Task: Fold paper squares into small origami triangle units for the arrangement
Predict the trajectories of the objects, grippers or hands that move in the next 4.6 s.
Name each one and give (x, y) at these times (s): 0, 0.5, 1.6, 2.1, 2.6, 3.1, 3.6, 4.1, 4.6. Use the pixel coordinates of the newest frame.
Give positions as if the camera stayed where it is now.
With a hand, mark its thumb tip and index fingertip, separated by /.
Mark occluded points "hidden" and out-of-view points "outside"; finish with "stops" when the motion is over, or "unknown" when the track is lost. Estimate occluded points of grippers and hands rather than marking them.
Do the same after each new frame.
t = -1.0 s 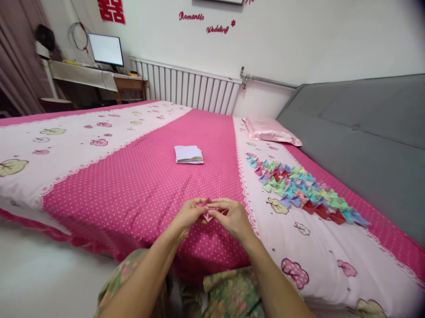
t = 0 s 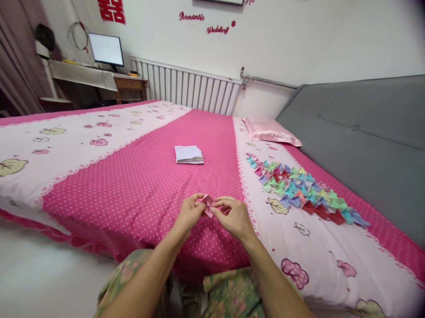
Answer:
left hand: (210, 203)/(211, 199) (214, 203)/(213, 200) (216, 209)/(215, 204) (209, 208)/(212, 212) (203, 201)/(211, 202) (219, 205)/(219, 196) (217, 202)/(222, 202) (210, 199)/(218, 200) (199, 189)/(212, 194)
right hand: (213, 208)/(211, 207) (213, 211)/(211, 210) (215, 214)/(212, 213) (218, 207)/(211, 197) (212, 214)/(205, 208) (218, 206)/(217, 206) (217, 206)/(214, 207) (210, 208)/(211, 201) (214, 212)/(208, 206)

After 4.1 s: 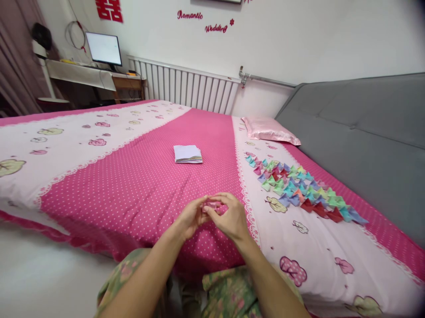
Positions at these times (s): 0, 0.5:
left hand: (209, 198)/(217, 199) (198, 188)/(211, 193)

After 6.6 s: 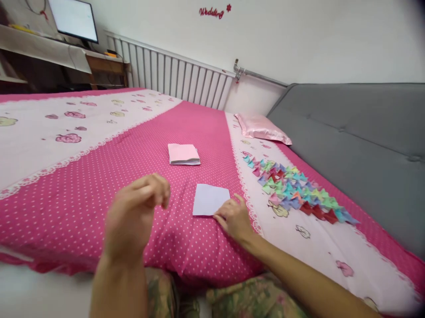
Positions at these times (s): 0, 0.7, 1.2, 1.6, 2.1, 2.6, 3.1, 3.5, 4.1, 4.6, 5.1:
left hand: (168, 184)/(172, 198) (213, 208)/(213, 192) (206, 197)/(204, 187) (188, 186)/(183, 179) (216, 208)/(217, 192) (211, 203)/(212, 192) (198, 194)/(195, 184) (193, 194)/(192, 192) (202, 192)/(197, 185) (208, 202)/(208, 190) (206, 199)/(202, 188)
right hand: (215, 213)/(215, 216) (206, 195)/(207, 186) (214, 198)/(219, 189) (229, 196)/(234, 187) (207, 198)/(208, 186) (210, 196)/(212, 187) (219, 196)/(227, 187) (228, 198)/(234, 190) (226, 188)/(228, 178) (207, 197)/(209, 187) (212, 197)/(218, 187)

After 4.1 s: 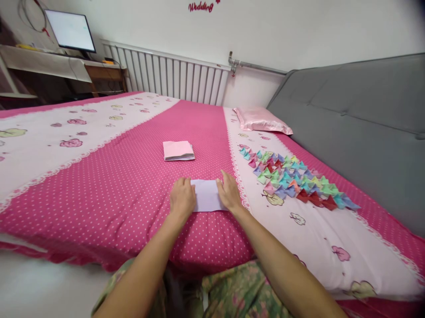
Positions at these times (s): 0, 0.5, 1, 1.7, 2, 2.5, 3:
lavender paper square: (207, 195) (207, 194) (205, 196) (207, 195) (208, 195) (212, 185) (206, 188)
left hand: (194, 186)/(190, 180) (202, 195)/(202, 184) (200, 193)/(197, 182) (185, 187)/(185, 185) (190, 190)/(186, 183) (199, 196)/(188, 178) (197, 191)/(188, 172)
right hand: (218, 180)/(220, 171) (201, 190)/(204, 181) (206, 191)/(213, 181) (223, 191)/(229, 182) (221, 194)/(223, 180) (220, 190)/(219, 172) (222, 193)/(222, 174)

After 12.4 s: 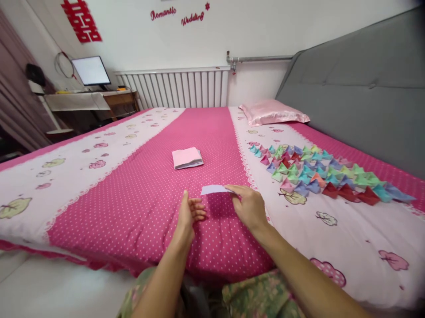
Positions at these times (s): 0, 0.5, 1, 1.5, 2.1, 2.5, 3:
lavender paper square: (215, 189) (201, 205) (206, 207) (217, 200) (220, 202) (216, 202) (224, 212)
left hand: (188, 191)/(202, 199) (186, 196)/(200, 192) (188, 197)/(201, 194) (198, 199)/(201, 193) (217, 204)/(220, 196) (214, 204)/(222, 204) (222, 212)/(228, 216)
right hand: (236, 196)/(224, 187) (229, 214)/(206, 213) (231, 190)/(226, 180) (228, 195)/(231, 183) (221, 198)/(222, 188) (218, 203)/(225, 189) (218, 203)/(218, 203)

